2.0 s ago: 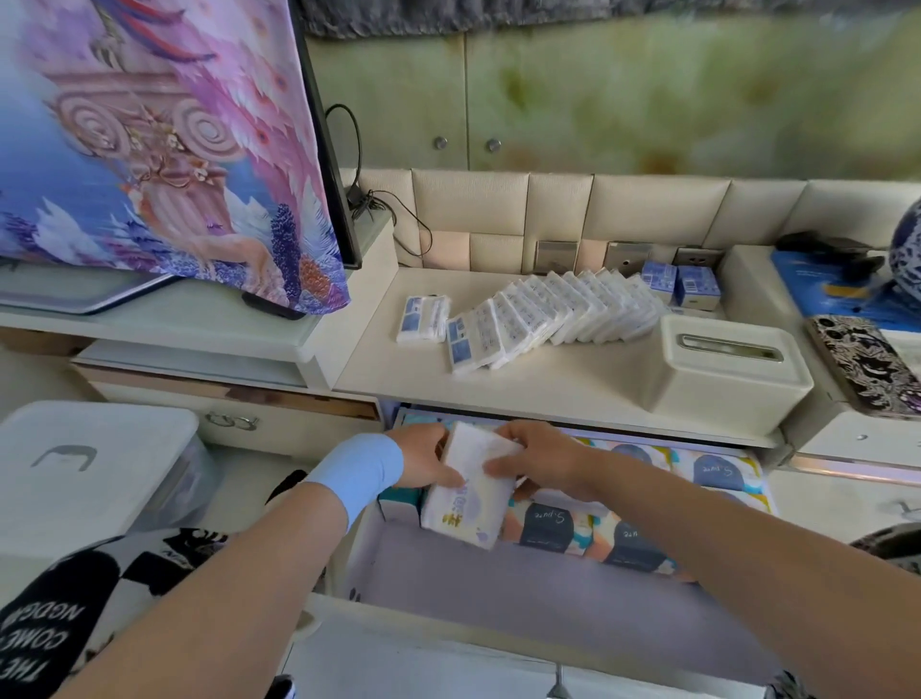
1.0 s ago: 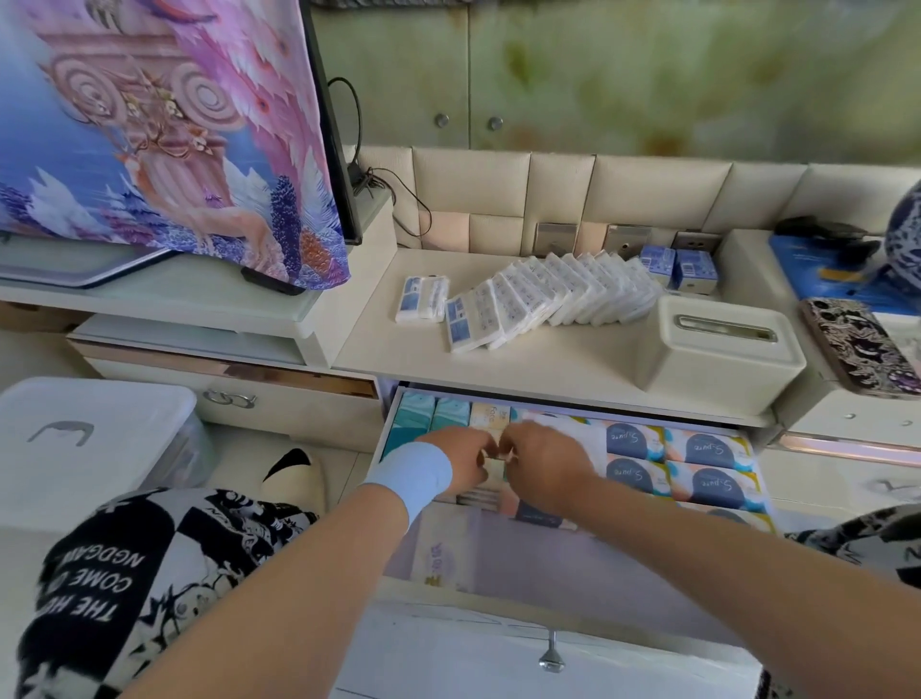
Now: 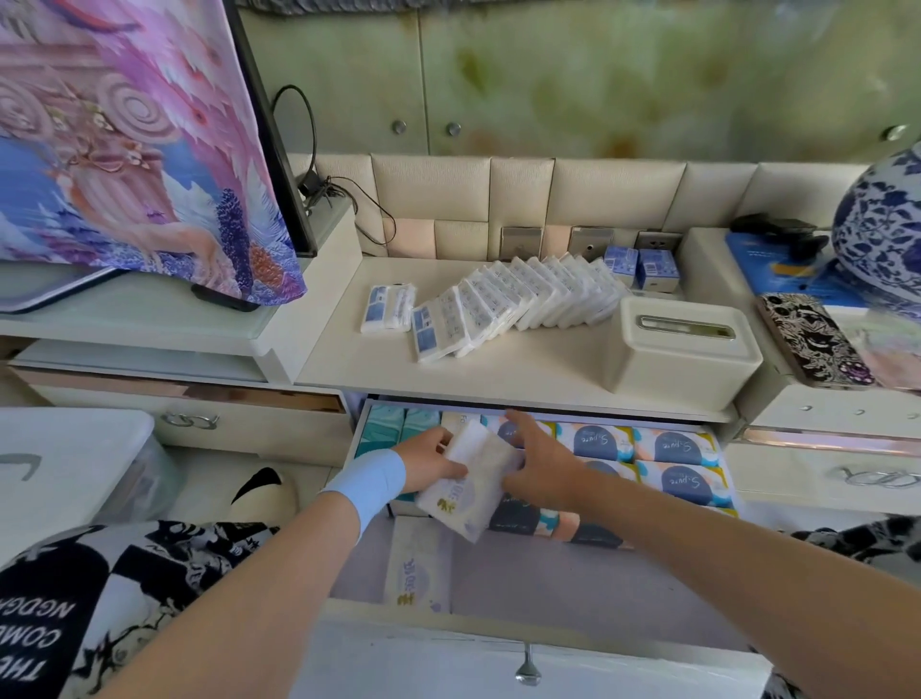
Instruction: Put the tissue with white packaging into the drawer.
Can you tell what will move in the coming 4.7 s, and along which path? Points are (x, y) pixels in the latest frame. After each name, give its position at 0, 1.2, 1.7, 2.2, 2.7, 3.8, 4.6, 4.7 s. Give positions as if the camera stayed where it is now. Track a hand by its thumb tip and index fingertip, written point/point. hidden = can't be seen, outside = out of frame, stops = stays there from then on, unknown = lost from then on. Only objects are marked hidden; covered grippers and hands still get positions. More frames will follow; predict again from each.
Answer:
white tissue pack with yellow logo: (469, 478) (382, 561) (366, 563) (367, 547) stops
slim white and blue tissue pack: (389, 307) (389, 307) (389, 307) (389, 307) (389, 295) (439, 361) (447, 444) (441, 449)
left hand: (466, 472)/(454, 451) (380, 563)/(406, 513) (382, 533)/(392, 498) (416, 365)/(418, 336) (406, 323)/(399, 298) (417, 377)/(459, 338) (439, 433)/(448, 373) (433, 438)/(440, 371)
right hand: (501, 480)/(502, 415) (423, 570)/(403, 560) (422, 516)/(413, 517) (461, 344)/(463, 326) (441, 334)/(493, 273) (540, 443)/(518, 380) (544, 481)/(558, 436) (545, 480)/(556, 437)

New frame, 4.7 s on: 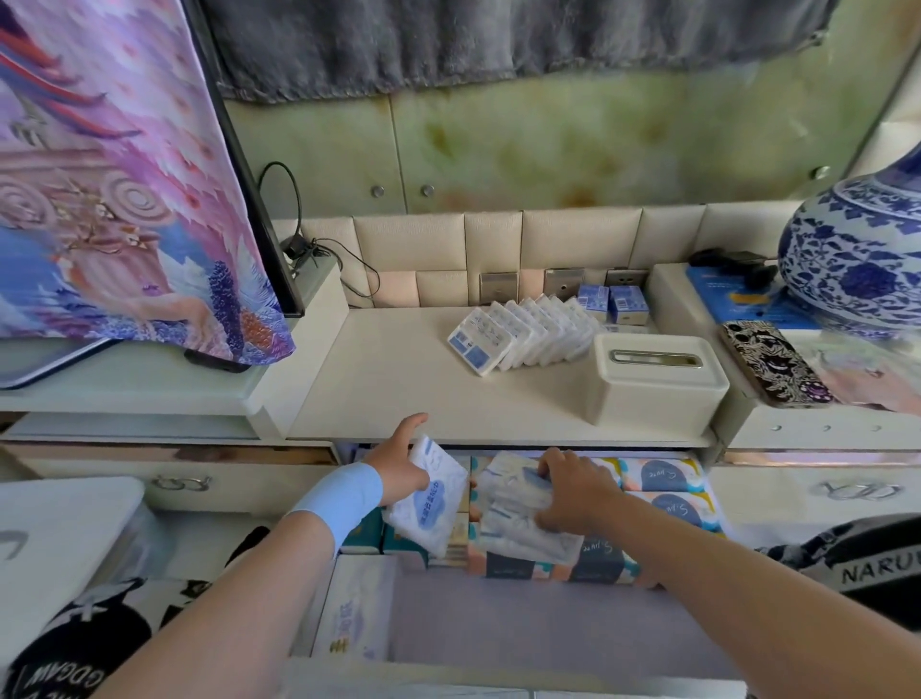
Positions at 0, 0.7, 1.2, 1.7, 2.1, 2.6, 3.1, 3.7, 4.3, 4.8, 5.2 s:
slim white and blue tissue pack: (429, 494) (409, 613) (403, 621) stops
slim white and blue tissue pack: hidden (483, 490) (464, 499) (467, 568) (448, 601) (416, 626) stops
slim white and blue tissue pack: hidden hidden hidden (526, 490) (526, 490) (526, 490) (517, 459) (503, 598) (443, 606) (435, 623) (435, 623)
left hand: (423, 483)/(427, 416) (423, 586)/(436, 556) (410, 466)/(418, 448) (449, 507)/(438, 511) (410, 565)/(418, 542) (424, 562)/(425, 553) (473, 579)/(490, 563) (420, 599)/(423, 578) (409, 571)/(432, 543) (434, 561)/(425, 547) (416, 562)/(436, 552)
right hand: (535, 518)/(544, 474) (493, 536)/(489, 450) (475, 543)/(467, 465) (468, 581)/(471, 574) (429, 621)/(435, 608) (479, 500)/(468, 498) (547, 474)/(545, 457) (515, 597)/(524, 595) (440, 620)/(439, 622) (477, 535)/(468, 524) (534, 547)/(524, 473)

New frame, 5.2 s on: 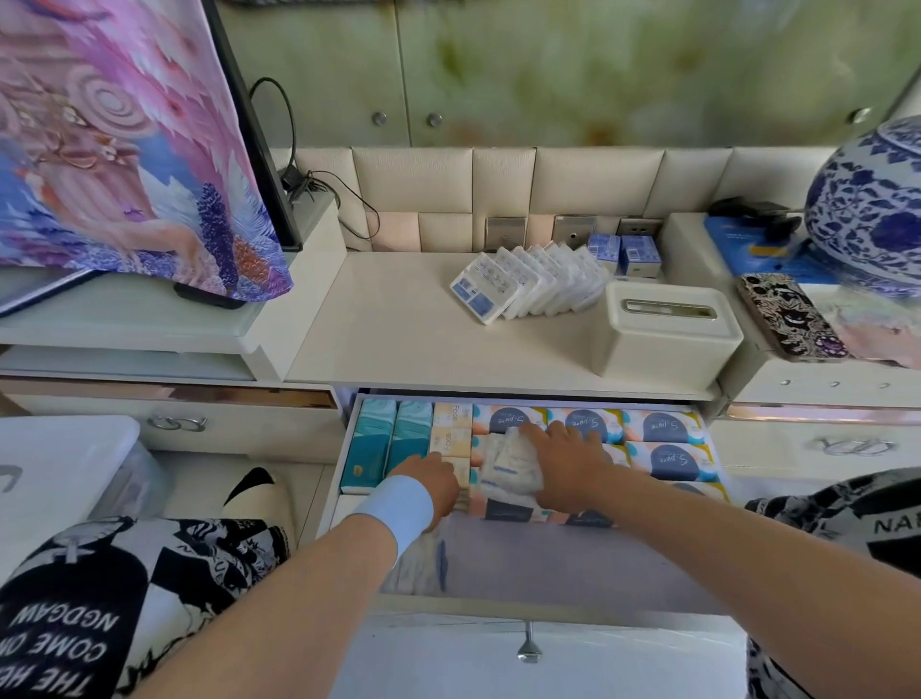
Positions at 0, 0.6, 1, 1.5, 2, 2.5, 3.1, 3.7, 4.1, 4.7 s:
slim white and blue tissue pack: (515, 461) (473, 533) (448, 554) stops
slim white and blue tissue pack: (507, 490) (507, 490) (507, 490) (505, 467) (498, 544) (458, 554) stops
left hand: (418, 503)/(437, 495) (413, 499)/(452, 463) (460, 516)/(460, 503) (448, 523)/(449, 498) (437, 511)/(457, 480) (451, 509)/(467, 483) (457, 482)/(467, 452) (480, 328)/(478, 300) (486, 301)/(481, 279) (483, 326)/(479, 296)
right hand: (536, 491)/(528, 421) (464, 535)/(477, 507) (467, 548)/(465, 544) (525, 502)/(517, 439) (524, 573)/(528, 557) (458, 549)/(456, 549) (481, 497)/(474, 492) (512, 309)/(519, 291) (490, 286)/(548, 248) (501, 336)/(534, 298)

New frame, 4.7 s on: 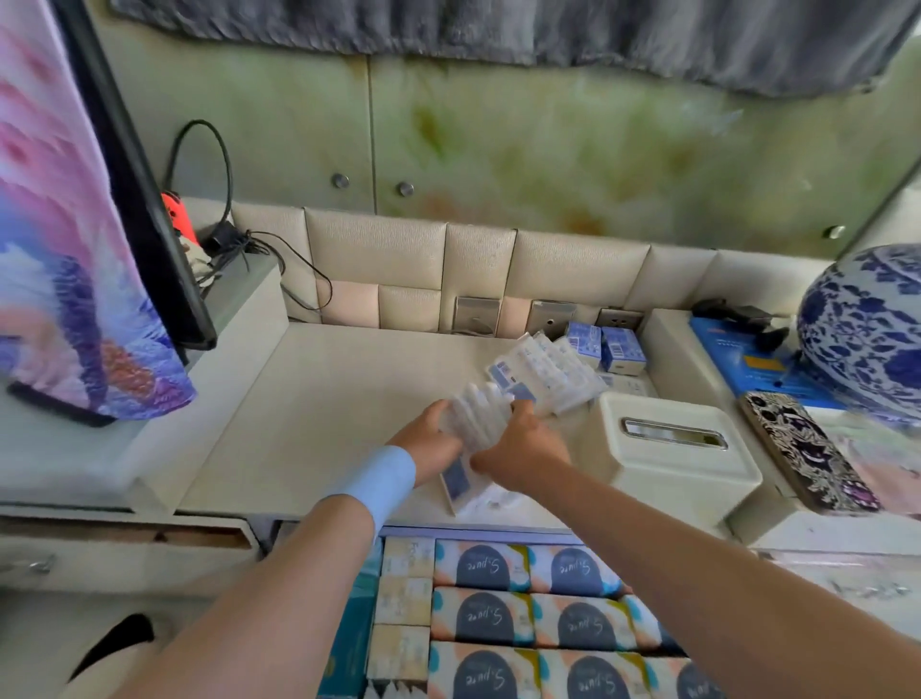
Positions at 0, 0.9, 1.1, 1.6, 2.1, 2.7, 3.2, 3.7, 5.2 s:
slim white and blue tissue pack: (478, 440) (463, 627) (473, 599) (492, 603) (524, 570) outside outside outside outside
slim white and blue tissue pack: hidden hidden hidden hidden (487, 639) (487, 604) (497, 637) (470, 627) outside
slim white and blue tissue pack: hidden hidden hidden hidden hidden hidden outside outside (473, 631)
left hand: (454, 446)/(449, 401) (455, 593)/(405, 535) (430, 632)/(412, 540) (449, 579)/(444, 566) (501, 530)/(496, 513) (457, 602)/(421, 562) (453, 611)/(434, 603) (436, 574)/(434, 581) (445, 601)/(421, 565)
right hand: (477, 458)/(517, 408) (498, 652)/(488, 564) (517, 642)/(518, 582) (484, 692)/(507, 552) (500, 611)/(519, 533) outside outside outside outside

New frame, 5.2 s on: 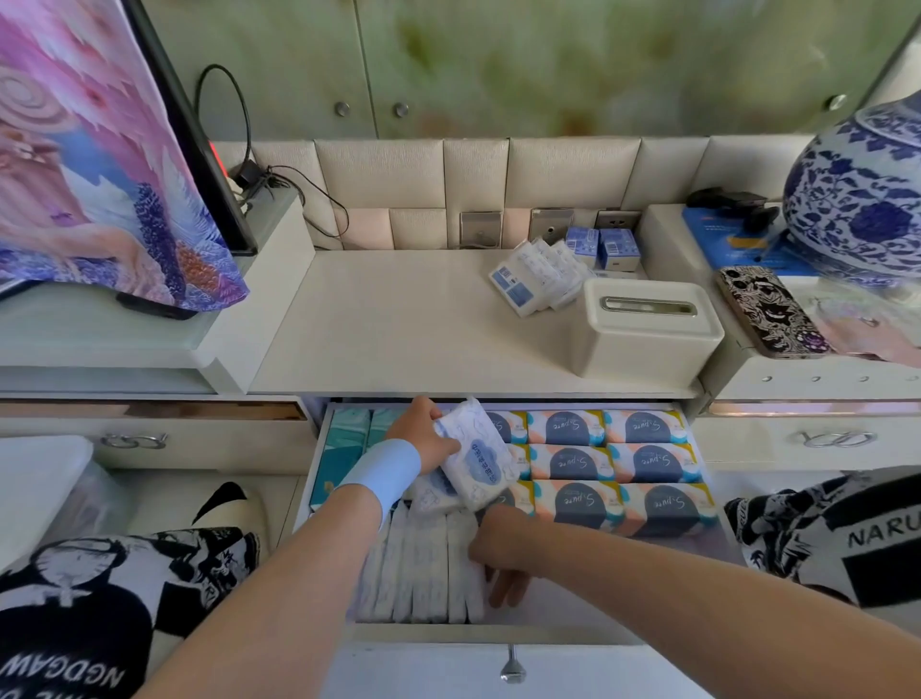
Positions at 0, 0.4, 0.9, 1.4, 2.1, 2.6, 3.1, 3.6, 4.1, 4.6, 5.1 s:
slim white and blue tissue pack: (475, 454) (465, 446) (511, 467) (531, 562) (488, 557) stops
slim white and blue tissue pack: (435, 493) (435, 493) (435, 493) (449, 464) (460, 472) (469, 437) (557, 527) (496, 550) (489, 564) (500, 539) (500, 539)
left hand: (455, 442)/(436, 419) (445, 420)/(435, 405) (507, 439)/(503, 434) (432, 472)/(416, 417) (455, 478)/(408, 423) (463, 430)/(449, 423) (504, 515)/(510, 519) (471, 562)/(476, 541) (479, 556)/(483, 511) (501, 466)/(500, 448) (534, 290)/(535, 264)
right hand: (484, 555)/(486, 575) (501, 519)/(507, 517) (485, 488)/(499, 456) (525, 549)/(539, 550) (506, 512)/(509, 512) (464, 482)/(488, 430) (565, 521)/(568, 504) (495, 571)/(505, 567) (491, 548)/(487, 549) (523, 457)/(513, 447) (582, 270)/(578, 259)

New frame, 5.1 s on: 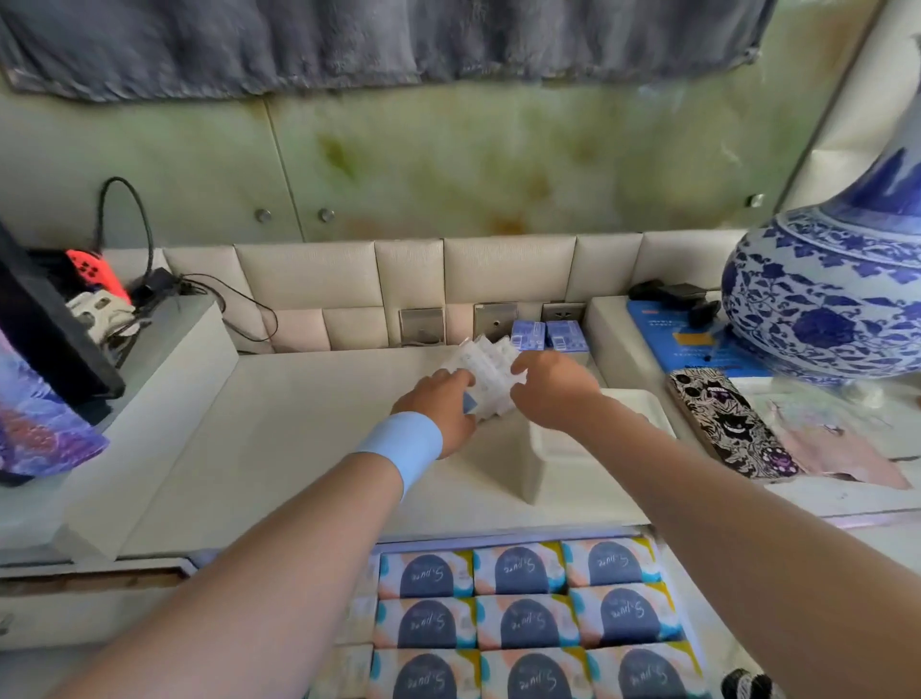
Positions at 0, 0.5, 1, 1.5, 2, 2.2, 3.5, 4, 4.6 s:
slim white and blue tissue pack: hidden (515, 371) (435, 420) (410, 483) (401, 519) (404, 507) (467, 478) (459, 567) outside
slim white and blue tissue pack: hidden hidden (407, 388) (367, 437) (350, 446) (350, 446) (389, 419) (371, 528) (367, 624)
slim white and blue tissue pack: hidden hidden (373, 386) (329, 436) (323, 443) stops
slim white and blue tissue pack: (472, 386) (475, 361) (330, 414) (266, 470) (260, 483) stops
left hand: (468, 410)/(470, 377) (518, 410)/(513, 346) (393, 455)/(401, 393) (338, 526)/(354, 451) (382, 525)/(389, 499) (382, 498)/(388, 488) (397, 414)/(380, 440) (355, 509)/(382, 462) (373, 591)/(366, 504)
right hand: (520, 386)/(517, 371) (496, 392)/(523, 376) (406, 441)/(416, 409) (433, 553)/(400, 458) (426, 495)/(421, 491) (437, 476)/(468, 455) (475, 470)/(474, 461) (467, 549)/(469, 553) outside

